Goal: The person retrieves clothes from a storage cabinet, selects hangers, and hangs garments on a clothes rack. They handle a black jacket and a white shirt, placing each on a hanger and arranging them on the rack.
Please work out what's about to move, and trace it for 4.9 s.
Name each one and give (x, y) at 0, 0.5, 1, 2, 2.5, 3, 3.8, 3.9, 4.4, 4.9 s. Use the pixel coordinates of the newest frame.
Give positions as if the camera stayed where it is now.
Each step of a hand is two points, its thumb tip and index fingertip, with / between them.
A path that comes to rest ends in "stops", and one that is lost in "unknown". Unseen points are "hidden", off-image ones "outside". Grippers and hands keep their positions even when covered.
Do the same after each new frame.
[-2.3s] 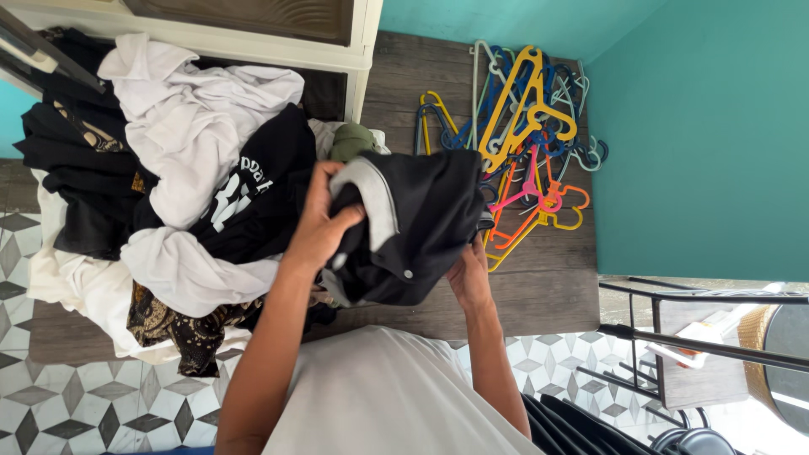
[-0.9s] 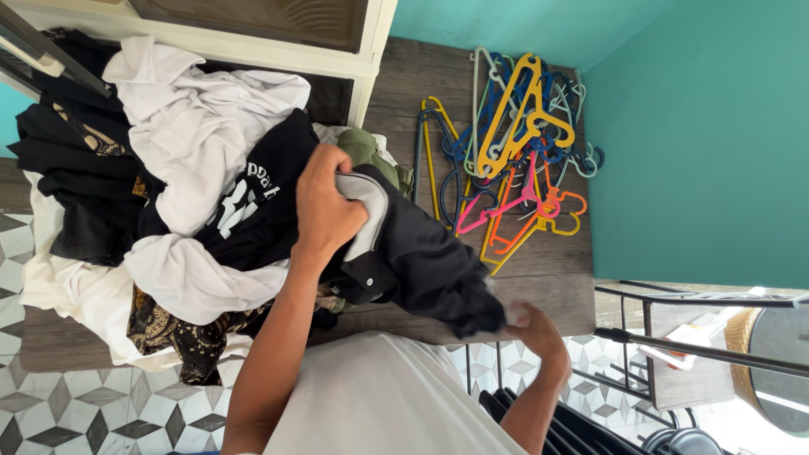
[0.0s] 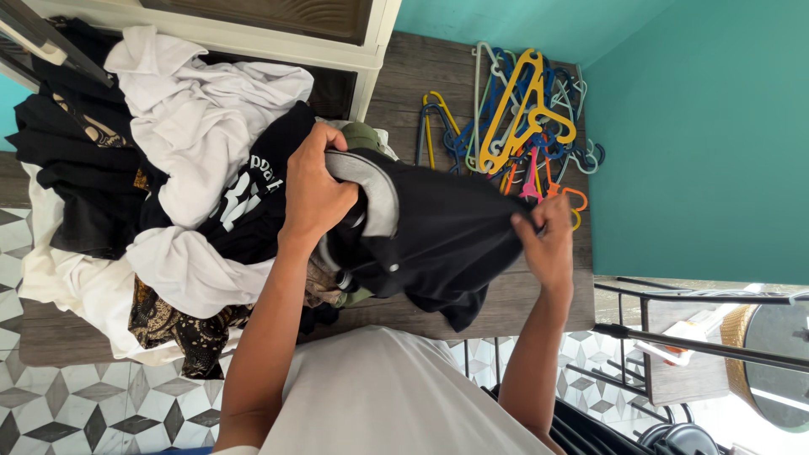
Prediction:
black polo shirt with grey collar: (423, 234) (406, 241) (405, 235) (439, 226) (434, 244) (450, 222) (417, 246) (410, 245) (390, 244) (406, 252)
left hand: (349, 172)/(338, 147) (360, 169)/(351, 145) (388, 208)/(380, 154) (366, 245)/(357, 247) (388, 305)/(377, 309) (403, 289)/(393, 250) (329, 271)/(311, 249) (317, 268)/(300, 244) (286, 248)/(275, 224) (404, 223)/(373, 157)
right hand: (510, 220)/(536, 224) (420, 229)/(449, 201) (451, 180)/(452, 167) (540, 160)/(537, 159) (552, 163)/(546, 156) (558, 164)/(555, 147) (543, 149)/(546, 148) (534, 149)/(540, 148) (510, 158)/(530, 146) (453, 185)/(459, 159)

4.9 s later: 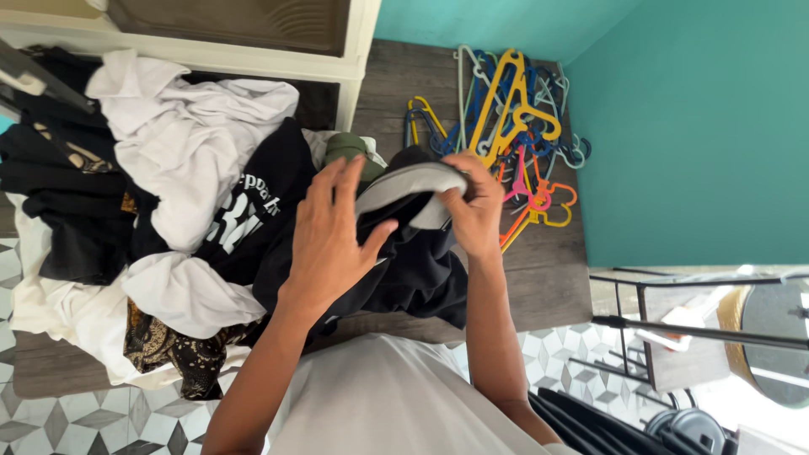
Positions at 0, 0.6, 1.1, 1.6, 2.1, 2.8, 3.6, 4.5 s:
black polo shirt with grey collar: (398, 253) (377, 257) (379, 254) (380, 247) (382, 250) (396, 253) (410, 258) (411, 259)
orange plastic hanger: (533, 202) (533, 202) (533, 202) (533, 202) (519, 201) (528, 211) (540, 216) (550, 193)
left hand: (393, 223)/(358, 159) (423, 221)/(414, 215) (438, 229)/(424, 223) (433, 219)/(419, 213) (441, 218)/(425, 214) (490, 238)/(479, 230) (496, 237)/(483, 231) (477, 218)/(464, 211)
right hand: (441, 184)/(445, 158) (431, 235)/(432, 213) (436, 247)/(433, 224) (459, 218)/(464, 219) (481, 226)/(497, 226) (491, 250)/(520, 246) (507, 258)/(519, 262) (525, 258)/(527, 269)

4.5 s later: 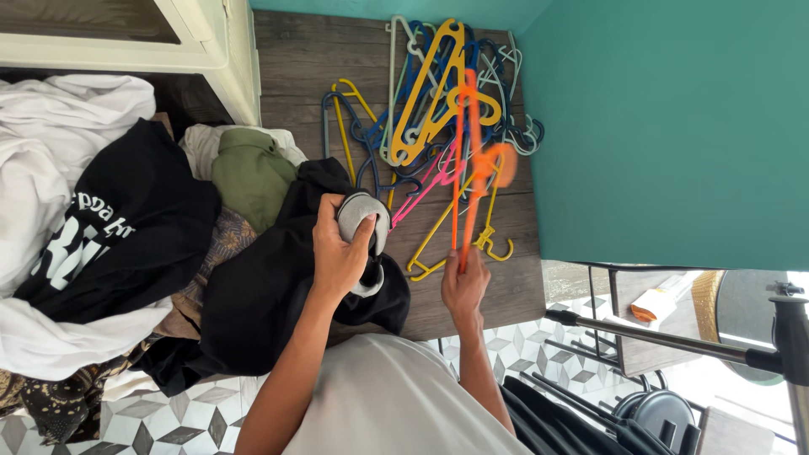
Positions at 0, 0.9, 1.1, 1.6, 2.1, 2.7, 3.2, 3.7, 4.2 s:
black polo shirt with grey collar: (293, 272) (294, 272) (293, 273) (290, 277) (302, 271) (251, 294) (234, 290) (214, 299) (205, 300)
orange plastic hanger: (477, 171) (457, 137) (465, 129) (537, 103) (479, 147) (316, 254) (269, 275) (244, 299) (171, 315)
left hand: (373, 214)/(358, 207) (373, 217)/(359, 209) (372, 218)/(358, 210) (366, 216)/(352, 208) (307, 192)/(285, 194) (177, 162)/(158, 176) (152, 154)/(142, 171) (160, 156)/(133, 167) (157, 160)/(134, 168)
right hand: (455, 248)/(458, 260) (471, 210)/(471, 223) (465, 198)/(461, 208) (507, 178)/(504, 190) (500, 240)/(476, 237) (445, 314)/(427, 330) (419, 330)/(406, 349) (398, 364)/(397, 373) (355, 383)/(353, 387)

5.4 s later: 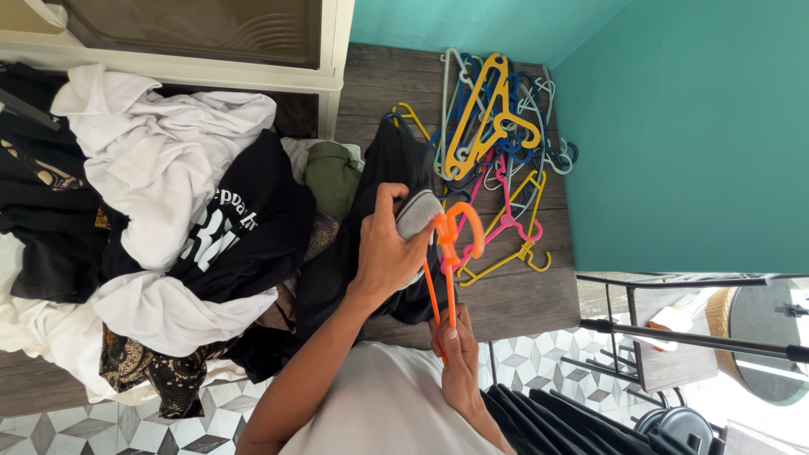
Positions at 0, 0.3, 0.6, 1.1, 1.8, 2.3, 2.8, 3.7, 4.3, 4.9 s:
black polo shirt with grey collar: (367, 227) (376, 214) (393, 202) (408, 222) (410, 222) (392, 233) (390, 234) (399, 225) (395, 217) (395, 209)
orange plastic hanger: (445, 253) (459, 259) (478, 253) (475, 248) (476, 241) (460, 241) (463, 245) (486, 233) (461, 238) (450, 230)
left hand: (437, 217)/(410, 196) (461, 224)/(432, 205) (469, 250)/(447, 207) (412, 211)/(410, 195) (402, 272)/(401, 278) (383, 188)/(371, 162) (376, 157)/(376, 154) (402, 200)/(390, 177) (418, 204)/(423, 185) (420, 221)/(424, 217)
right hand: (453, 323)/(439, 341) (462, 323)/(443, 337) (473, 316)/(454, 333) (475, 315)/(461, 338) (475, 298)/(457, 321) (467, 314)/(458, 342) (482, 318)/(466, 347) (492, 312)/(476, 336) (470, 313)/(462, 338) (456, 295)/(448, 322)

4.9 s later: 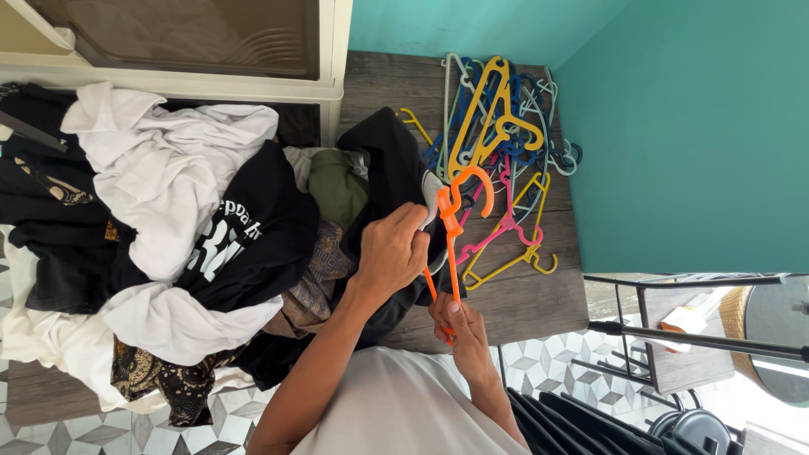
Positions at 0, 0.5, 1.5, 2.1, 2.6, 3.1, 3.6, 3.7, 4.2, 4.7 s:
black polo shirt with grey collar: (392, 215) (382, 231) (382, 249) (386, 225) (390, 226) (386, 218) (389, 205) (388, 198) (402, 193) (412, 207)
orange plastic hanger: (449, 234) (445, 239) (447, 235) (461, 234) (458, 228) (440, 221) (431, 205) (436, 205) (461, 205) (481, 199)
left hand: (417, 226)/(422, 222) (358, 142)/(362, 112) (399, 165)/(411, 164) (421, 199)/(406, 159) (397, 196)/(413, 176) (417, 200)/(420, 173) (414, 210)/(397, 179) (415, 222)/(394, 198) (393, 221)/(397, 225) (401, 280)/(402, 244)
right hand: (456, 299)/(449, 326) (468, 313)/(469, 337) (469, 302)/(462, 321) (471, 304)/(460, 327) (469, 296)/(459, 320) (451, 294)/(445, 318) (442, 291)/(436, 306) (444, 288)/(436, 304) (445, 286)/(432, 301) (437, 266)/(435, 273)

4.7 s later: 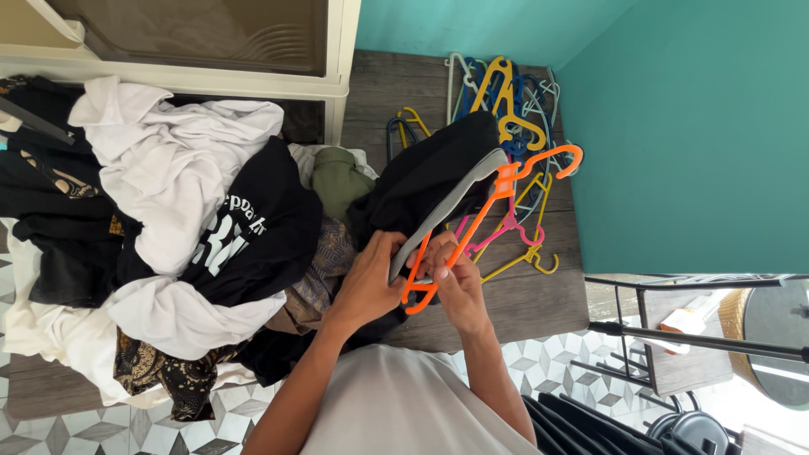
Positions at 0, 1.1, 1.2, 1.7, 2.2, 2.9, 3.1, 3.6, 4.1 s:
black polo shirt with grey collar: (417, 209) (422, 218) (422, 218) (418, 226) (394, 257) (392, 260) (398, 252) (424, 240) (433, 239)
orange plastic hanger: (487, 202) (479, 202) (479, 205) (481, 207) (440, 192) (418, 188) (414, 179) (397, 189) (411, 194)
left hand: (405, 281)/(406, 246) (390, 268)/(380, 257) (391, 257)/(381, 245) (381, 290)/(382, 239) (359, 263)/(362, 249) (310, 259)/(322, 257) (303, 259)/(316, 257) (339, 249)/(339, 229) (368, 241)/(360, 230)
right hand: (441, 267)/(440, 275) (394, 262)/(402, 261) (389, 265)/(397, 263) (391, 263)/(399, 266) (408, 261)/(408, 258) (515, 219)/(496, 206) (524, 192)/(526, 175) (561, 163)/(569, 145) (570, 178)/(563, 154)

